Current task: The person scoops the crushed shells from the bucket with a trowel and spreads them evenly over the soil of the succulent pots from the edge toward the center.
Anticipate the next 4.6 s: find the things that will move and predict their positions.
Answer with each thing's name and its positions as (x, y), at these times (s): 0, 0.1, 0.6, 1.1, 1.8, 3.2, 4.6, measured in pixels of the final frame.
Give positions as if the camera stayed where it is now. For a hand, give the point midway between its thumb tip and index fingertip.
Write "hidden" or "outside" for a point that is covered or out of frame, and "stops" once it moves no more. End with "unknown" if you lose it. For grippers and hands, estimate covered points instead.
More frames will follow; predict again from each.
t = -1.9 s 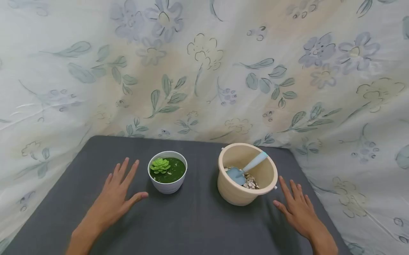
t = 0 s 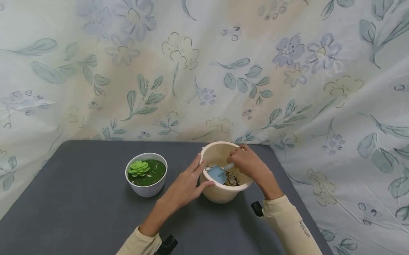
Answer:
light blue plastic trowel: (223, 171) (224, 170) (226, 163) (221, 169) (231, 162) (216, 162) (180, 164)
left hand: (211, 172) (211, 171) (211, 171) (211, 173) (210, 172) (180, 168) (147, 168)
right hand: (234, 166) (235, 162) (236, 159) (235, 167) (247, 159) (234, 161) (199, 160)

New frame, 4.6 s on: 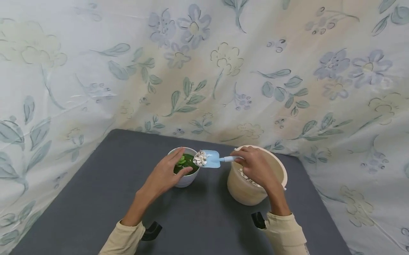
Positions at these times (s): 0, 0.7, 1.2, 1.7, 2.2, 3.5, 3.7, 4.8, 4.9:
light blue plastic trowel: (219, 159) (205, 155) (199, 154) (196, 153) (195, 154) (202, 156) (202, 157) (225, 153) (234, 154)
left hand: (189, 160) (180, 157) (180, 158) (180, 158) (179, 158) (184, 163) (187, 163) (184, 168) (182, 167)
right hand: (235, 158) (219, 154) (211, 153) (209, 156) (209, 155) (218, 155) (219, 156) (243, 158) (254, 160)

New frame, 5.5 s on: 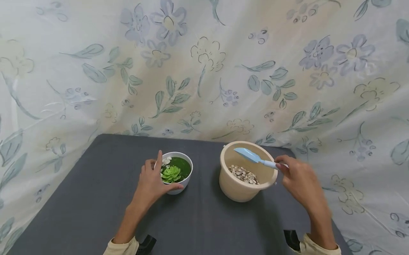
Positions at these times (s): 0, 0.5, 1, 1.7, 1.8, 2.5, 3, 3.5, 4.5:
light blue plastic trowel: (259, 160) (267, 162) (272, 161) (265, 160) (263, 159) (252, 164) (247, 167) (245, 170) (249, 162)
left hand: (171, 168) (180, 165) (218, 164) (231, 167) stops
right hand: (278, 164) (286, 163) (291, 161) (281, 159) (279, 158) (261, 161) (256, 167) (264, 168) (266, 159)

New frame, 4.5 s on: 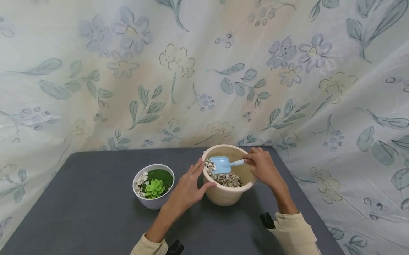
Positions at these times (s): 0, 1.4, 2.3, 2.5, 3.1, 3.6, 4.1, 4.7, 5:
light blue plastic trowel: (229, 164) (198, 164) (168, 168) (166, 168) (159, 167) (157, 166) (160, 168) (175, 157) (207, 151)
left hand: (211, 173) (156, 170) (145, 180) (145, 182) (145, 181) (145, 181) (144, 184) (142, 199) (145, 205)
right hand: (246, 159) (214, 159) (182, 162) (180, 163) (168, 165) (166, 163) (171, 164) (192, 158) (224, 155)

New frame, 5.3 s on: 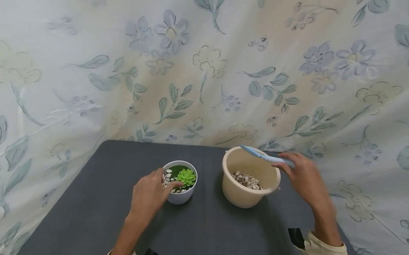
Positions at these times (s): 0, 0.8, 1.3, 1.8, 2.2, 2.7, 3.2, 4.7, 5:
light blue plastic trowel: (262, 156) (255, 169) (249, 171) (249, 174) (248, 177) (250, 171) (258, 168) (229, 162) (221, 164)
left hand: (176, 183) (235, 177) (234, 177) (235, 177) (236, 179) (236, 178) (236, 176) (194, 170) (188, 170)
right hand: (278, 161) (266, 168) (261, 167) (259, 172) (256, 175) (262, 169) (273, 166) (245, 161) (237, 162)

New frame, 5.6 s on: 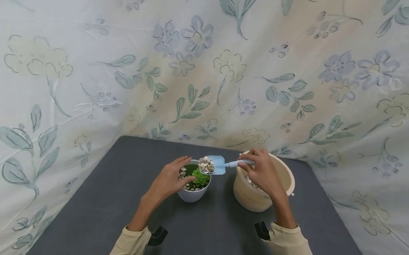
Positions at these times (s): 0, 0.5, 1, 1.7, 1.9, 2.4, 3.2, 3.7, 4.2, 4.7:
light blue plastic trowel: (224, 165) (211, 166) (200, 166) (201, 164) (201, 164) (203, 164) (217, 161) (263, 161) (278, 172) (277, 174)
left hand: (194, 169) (187, 171) (186, 172) (187, 173) (186, 175) (187, 175) (190, 175) (193, 177) (190, 175) (193, 176)
right hand: (239, 164) (226, 164) (210, 163) (210, 161) (209, 162) (216, 160) (232, 160) (278, 164) (294, 171) (292, 172)

